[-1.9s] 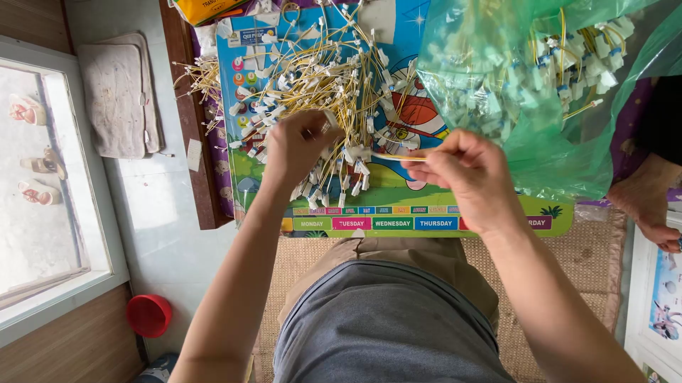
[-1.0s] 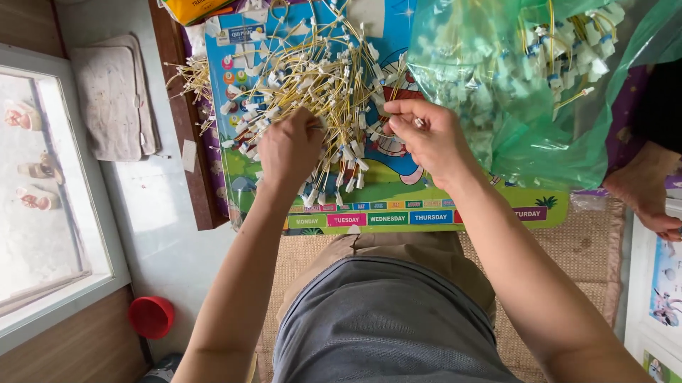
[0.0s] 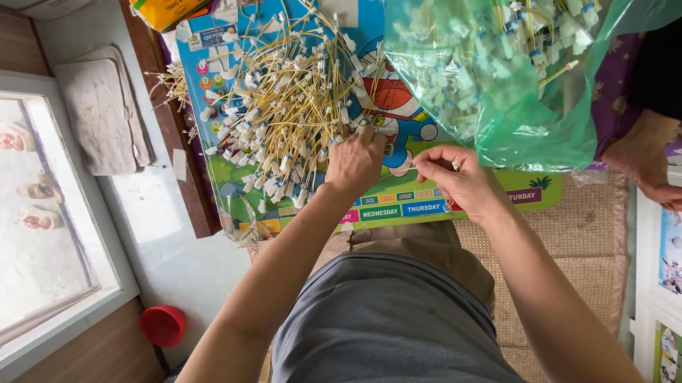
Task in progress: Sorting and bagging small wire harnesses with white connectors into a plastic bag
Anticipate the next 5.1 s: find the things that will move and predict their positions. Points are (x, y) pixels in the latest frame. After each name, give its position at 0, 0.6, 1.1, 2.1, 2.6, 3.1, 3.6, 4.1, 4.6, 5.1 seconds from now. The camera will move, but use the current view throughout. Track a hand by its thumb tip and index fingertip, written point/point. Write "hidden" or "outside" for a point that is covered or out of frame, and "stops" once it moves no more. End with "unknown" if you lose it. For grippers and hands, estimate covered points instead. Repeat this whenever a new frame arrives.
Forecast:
white connector with multicolored wires: (373, 156) (387, 169) (370, 184) (372, 190) (369, 186) (367, 185) (366, 185) (376, 172) (388, 158) (376, 162)
bunch of yellow wire harnesses: (452, 176) (434, 181) (437, 181) (424, 178) (423, 178) (418, 172) (431, 199) (432, 202) (420, 200) (427, 199)
left hand: (369, 148)/(378, 151) (386, 170)/(392, 158) (367, 186)/(377, 174) (375, 192)/(380, 176) (375, 188)/(378, 174) (306, 135)/(309, 125) (363, 185)/(370, 178) (360, 145)/(366, 153) (382, 161)/(389, 151) (372, 168)/(383, 154)
right hand: (418, 164)/(414, 165) (394, 169)/(390, 169) (391, 177)/(392, 156) (376, 180)/(372, 182) (375, 182)/(372, 184) (413, 153)/(414, 155) (391, 169)/(390, 170) (395, 173)/(395, 172) (391, 156)/(388, 155) (395, 166)/(386, 160)

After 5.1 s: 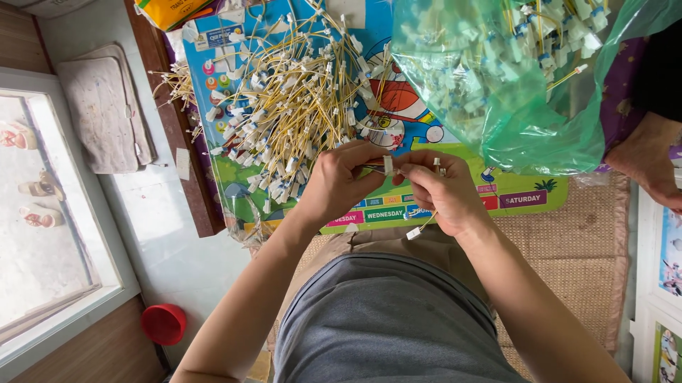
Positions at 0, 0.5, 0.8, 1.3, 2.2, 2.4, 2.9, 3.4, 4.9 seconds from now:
white connector with multicolored wires: (385, 165) (379, 184) (384, 190) (383, 176) (375, 176) (376, 177) (386, 201) (390, 188) (338, 176)
bunch of yellow wire harnesses: (435, 202) (435, 207) (434, 207) (445, 203) (438, 213) (441, 212) (440, 211) (440, 211) (453, 174)
left hand: (380, 171)/(391, 157) (380, 180)/(386, 167) (383, 176)/(393, 171) (382, 191)/(389, 167) (393, 179)/(391, 171) (391, 178)/(388, 170) (391, 175)/(393, 173) (398, 190)/(404, 173) (352, 191)/(349, 186)
right hand: (404, 168)/(394, 163) (399, 171)/(392, 176) (402, 173)/(395, 176) (408, 166)/(399, 171) (403, 171)/(394, 178) (408, 170)/(398, 176) (402, 174)/(396, 177) (400, 178)/(392, 180) (496, 117)/(426, 137)

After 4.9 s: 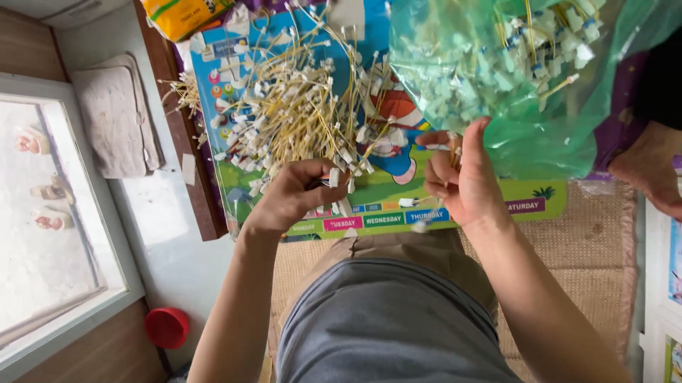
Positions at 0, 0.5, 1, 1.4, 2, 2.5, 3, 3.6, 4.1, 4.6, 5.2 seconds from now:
white connector with multicolored wires: (332, 178) (367, 205) (379, 170) (389, 144) (390, 160) (396, 186) (401, 191) (403, 187) (403, 191) (382, 179) (367, 152)
bunch of yellow wire harnesses: (445, 177) (450, 190) (461, 200) (444, 195) (438, 189) (444, 190) (439, 198) (430, 202) (435, 199) stops
yellow wire with white connector: (339, 194) (393, 196) hidden hidden hidden hidden hidden hidden hidden hidden hidden
left hand: (346, 192)/(344, 188) (366, 216)/(370, 214) (386, 158)/(388, 155) (387, 153)/(387, 150) (392, 169)/(395, 156) (394, 171)/(397, 164) (399, 171)/(403, 169) (398, 170)/(401, 163) (391, 171)/(397, 167) (387, 180)/(395, 158) (387, 177)/(383, 150)
right hand: (487, 121)/(420, 141) (422, 163)/(419, 162) (432, 175)/(430, 170) (414, 168)/(410, 165) (410, 164)/(400, 162) (410, 173)/(407, 170) (408, 168)/(404, 171) (407, 165)/(397, 172) (405, 167)/(401, 175) (407, 165)/(398, 170) (411, 170)/(406, 167)

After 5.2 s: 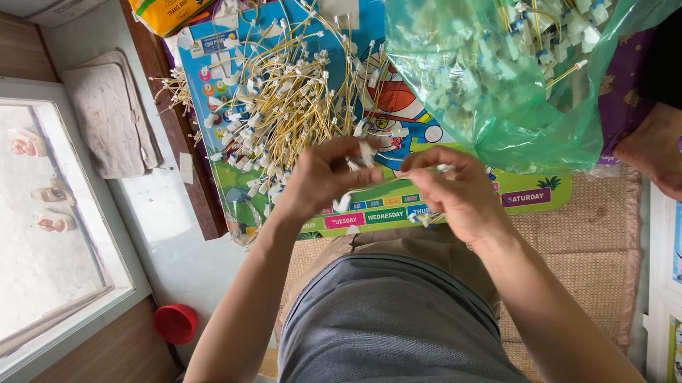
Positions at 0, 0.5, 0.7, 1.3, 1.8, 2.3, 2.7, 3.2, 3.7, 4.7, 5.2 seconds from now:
white connector with multicolored wires: (364, 155) (354, 131) (350, 178) (388, 166) (419, 156) (404, 165) (403, 176) (402, 181) (398, 181) (330, 131) (297, 106)
bunch of yellow wire harnesses: (437, 197) (460, 185) (447, 170) (462, 190) (448, 192) (445, 196) (450, 198) (451, 189) (454, 183) (471, 180) (437, 185)
left hand: (385, 181)/(380, 152) (356, 141)/(354, 134) (354, 187)/(357, 185) (399, 155)/(399, 149) (408, 159)/(416, 150) (403, 171)/(411, 158) (396, 174)/(411, 162) (398, 179)/(415, 167) (392, 179)/(404, 164) (372, 139)/(370, 137) (312, 100)/(318, 113)
right hand: (411, 172)/(405, 169) (456, 129)/(440, 134) (458, 119)/(436, 117) (429, 174)/(433, 175) (423, 163)/(418, 164) (420, 171)/(413, 167) (417, 168)/(411, 173) (415, 170)/(411, 176) (416, 173)/(409, 178) (466, 135)/(458, 134) (411, 144)/(404, 124)

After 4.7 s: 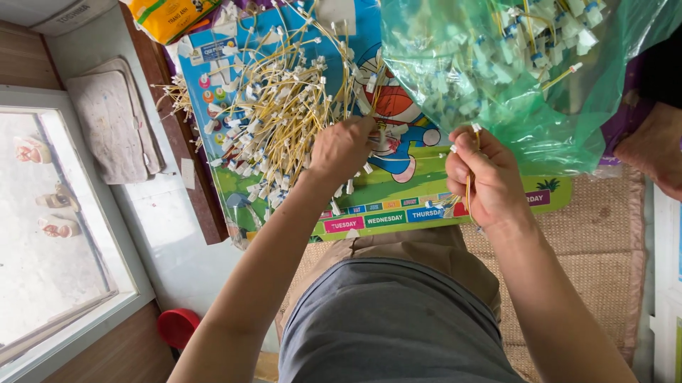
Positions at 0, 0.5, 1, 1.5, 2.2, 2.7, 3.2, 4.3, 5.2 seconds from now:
white connector with multicolored wires: (326, 134) (292, 110) (378, 130) (380, 140) (385, 161) (393, 180) (394, 177) hidden (279, 122)
bunch of yellow wire harnesses: (468, 181) (433, 187) (444, 188) (456, 191) (443, 194) (449, 198) (455, 194) (459, 178) (438, 176)
yellow wire with white connector: hidden (283, 95) (381, 195) hidden hidden hidden hidden hidden hidden
left hand: (369, 141)/(368, 140) (307, 104)/(313, 117) (377, 134)/(376, 129) (391, 138)/(386, 131) (386, 167)/(393, 151) (390, 175)/(398, 165) (396, 194)/(405, 163) (323, 155)/(321, 149) (294, 123)/(297, 141)
right hand: (462, 136)/(453, 136) (407, 146)/(400, 127) (414, 193)/(409, 186) (421, 160)/(414, 160) (410, 170)/(399, 169) (405, 172)/(403, 171) (416, 166)/(410, 164) (452, 121)/(441, 127) (409, 144)/(407, 147)

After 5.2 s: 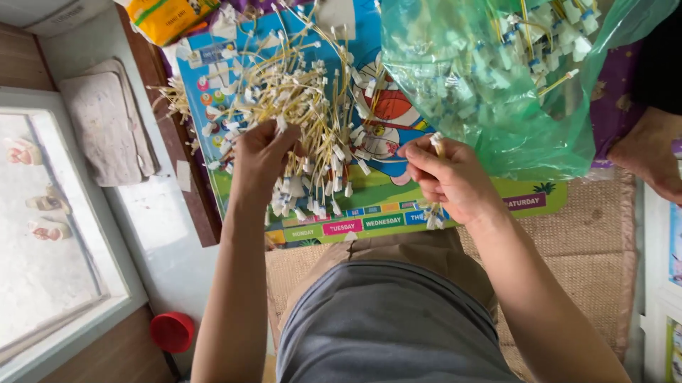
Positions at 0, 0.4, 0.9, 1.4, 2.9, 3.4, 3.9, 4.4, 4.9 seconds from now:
white connector with multicolored wires: (280, 126) (367, 191) hidden hidden (397, 188) (395, 185) (391, 181) (359, 159) (332, 139)
bunch of yellow wire harnesses: (438, 181) (433, 187) (448, 196) (448, 194) (438, 194) (436, 197) (431, 193) (439, 183) (432, 181)
yellow wire with white connector: hidden (355, 221) (380, 182) (388, 188) hidden hidden hidden hidden hidden
left hand: (295, 127)/(297, 145) (374, 203)/(381, 205) (383, 152)/(384, 148) (368, 124)/(375, 118) (395, 175)/(399, 166) (399, 185)/(404, 168) (396, 180)/(398, 164) (327, 134)/(318, 133) (332, 143)/(334, 142)
right hand: (409, 149)/(407, 152) (400, 171)/(394, 162) (418, 185)/(414, 179) (417, 175)/(415, 171) (408, 169)/(403, 171) (408, 174)/(402, 177) (403, 174)/(397, 178) (432, 141)/(430, 146) (403, 145)/(399, 138)

